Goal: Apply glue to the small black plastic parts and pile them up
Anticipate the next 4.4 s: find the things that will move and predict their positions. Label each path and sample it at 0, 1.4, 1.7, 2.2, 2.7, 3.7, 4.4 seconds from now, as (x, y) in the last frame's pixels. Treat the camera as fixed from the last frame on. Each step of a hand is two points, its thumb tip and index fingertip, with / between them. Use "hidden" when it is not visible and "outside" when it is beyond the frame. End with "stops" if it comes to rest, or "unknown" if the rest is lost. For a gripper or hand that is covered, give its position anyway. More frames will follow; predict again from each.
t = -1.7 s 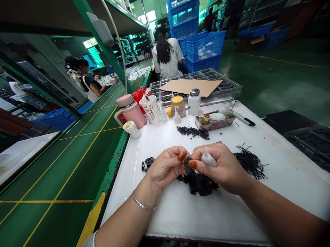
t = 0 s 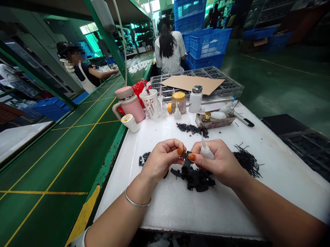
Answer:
white glue squeeze bottle: (206, 151) (209, 145) (209, 142) (205, 145) (208, 148) (213, 133) (210, 141)
small black plastic part: (188, 159) (190, 148) (190, 146) (187, 150) (188, 154) (202, 141) (195, 152)
left hand: (187, 149)/(185, 151) (170, 139)/(169, 134) (123, 121)/(119, 118) (140, 211)/(144, 213) (157, 169)/(158, 168) (180, 147)/(174, 145) (172, 143)/(169, 141)
right hand: (186, 159)/(195, 165) (189, 146)/(197, 155) (190, 144)/(198, 151) (187, 148)/(196, 156) (189, 152)/(197, 160) (204, 140)/(210, 146) (196, 148)/(203, 156)

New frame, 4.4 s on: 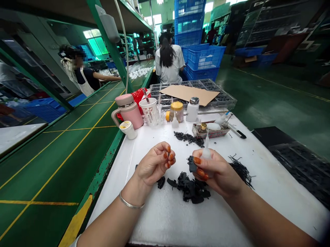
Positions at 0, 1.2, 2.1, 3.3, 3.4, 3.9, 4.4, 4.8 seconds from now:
white glue squeeze bottle: (206, 154) (206, 167) (204, 166) (202, 165) (202, 166) (201, 164) (197, 164) (196, 171)
small black plastic part: (192, 164) (187, 178) (186, 178) (185, 177) (185, 177) (185, 177) (184, 178) hidden
left hand: (171, 155)/(167, 151) (180, 166)/(173, 166) (181, 167)/(175, 168) (181, 168)/(175, 170) (182, 169)/(176, 169) (184, 170)/(178, 170) (169, 153)/(167, 148) (145, 153)/(144, 155)
right hand: (193, 160)/(200, 168) (189, 179)/(199, 184) (187, 178)/(197, 184) (187, 176)/(195, 184) (185, 176)/(195, 183) (186, 177)/(195, 182) (185, 178)/(193, 180) (187, 184)/(200, 182)

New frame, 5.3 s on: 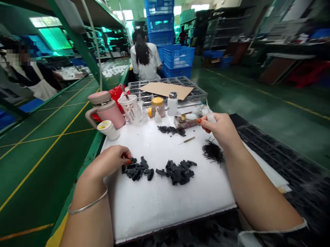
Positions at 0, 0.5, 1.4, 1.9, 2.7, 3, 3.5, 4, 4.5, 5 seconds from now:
white glue squeeze bottle: (211, 119) (209, 146) (215, 144) (212, 138) (169, 146) (165, 150) (175, 140) (178, 134) (184, 126) (187, 126)
small black plastic part: hidden (132, 148) (153, 146) (162, 150) (158, 145) (160, 141) (161, 144) (160, 143) (159, 142) (161, 145)
left hand: (130, 160)/(130, 161) (132, 150)/(130, 150) (154, 149)/(153, 145) (163, 152)/(163, 147) (160, 148)/(159, 141) (161, 145)/(161, 140) (162, 145)/(163, 141) (162, 143)/(163, 139) (160, 144)/(157, 132) (162, 148)/(157, 131)
right hand: (196, 119)/(203, 126) (207, 150)/(203, 146) (211, 147)/(209, 148) (203, 141)/(202, 144) (169, 147)/(163, 148) (168, 148)/(165, 149) (164, 147)/(168, 145) (164, 138)/(169, 139) (177, 128)/(183, 123) (180, 126)/(183, 129)

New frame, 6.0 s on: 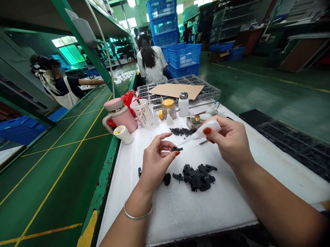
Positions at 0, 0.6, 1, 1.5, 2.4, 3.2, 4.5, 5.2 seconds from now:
white glue squeeze bottle: (206, 129) (207, 129) (207, 129) (207, 130) (206, 129) (189, 143) (193, 141) (194, 144)
left hand: (179, 151)/(171, 135) (179, 151)/(172, 135) (179, 151)/(172, 134) (179, 151)/(172, 135) (179, 152)/(172, 135) (176, 150)/(165, 132) (178, 148)/(176, 146) (179, 150)/(178, 147)
right hand: (201, 128)/(203, 132) (201, 129)/(203, 132) (202, 128)/(203, 132) (202, 129)/(203, 132) (200, 129)/(203, 132) (181, 155)/(180, 145) (180, 145)/(181, 144) (182, 147)/(185, 151)

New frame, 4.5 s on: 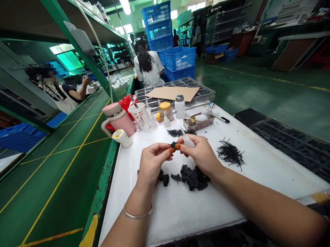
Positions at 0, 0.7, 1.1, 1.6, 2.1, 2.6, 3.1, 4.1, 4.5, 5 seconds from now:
white glue squeeze bottle: (188, 141) (189, 145) (188, 147) (190, 146) (226, 112) (225, 114) (212, 127) (196, 150) stops
small black plastic part: (174, 145) (175, 147) (177, 148) (178, 149) (208, 121) (208, 120) (196, 133) (181, 154) stops
left hand: (174, 149)/(173, 147) (175, 151)/(174, 148) (177, 153)/(176, 150) (178, 152)/(178, 149) (169, 143)/(170, 141) (180, 139)/(184, 141) (180, 135)/(175, 136) (174, 148)/(171, 147) stops
right hand: (175, 146)/(178, 146) (178, 147)/(181, 151) (178, 150)/(181, 156) (179, 148)/(184, 156) (210, 117)/(212, 123) (211, 114)/(212, 121) (196, 128)/(200, 139) (183, 152)/(196, 160) (184, 152)/(187, 159) (185, 153)/(184, 158)

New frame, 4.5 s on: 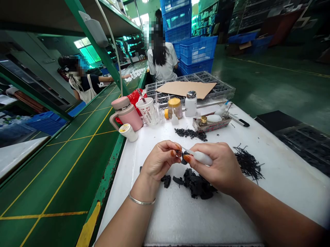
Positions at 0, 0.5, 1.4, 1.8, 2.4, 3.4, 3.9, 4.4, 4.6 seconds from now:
white glue squeeze bottle: (202, 158) (202, 158) (199, 162) (201, 169) (202, 156) (210, 137) (213, 135) (215, 132) (230, 123)
small black plastic part: (185, 158) (185, 158) (184, 165) (187, 163) (189, 163) hidden hidden hidden hidden
left hand: (179, 152)/(176, 150) (179, 153)/(177, 151) (180, 162)/(174, 159) (181, 175)/(187, 156) (164, 143)/(169, 136) (163, 167)/(160, 163) (162, 167)/(160, 163) (164, 156)/(165, 156) (165, 153)/(166, 148)
right hand: (189, 157)/(192, 165) (190, 158)/(189, 163) (190, 165)/(189, 169) (192, 173)/(193, 179) (192, 167)/(202, 171) (195, 140)/(206, 148) unknown

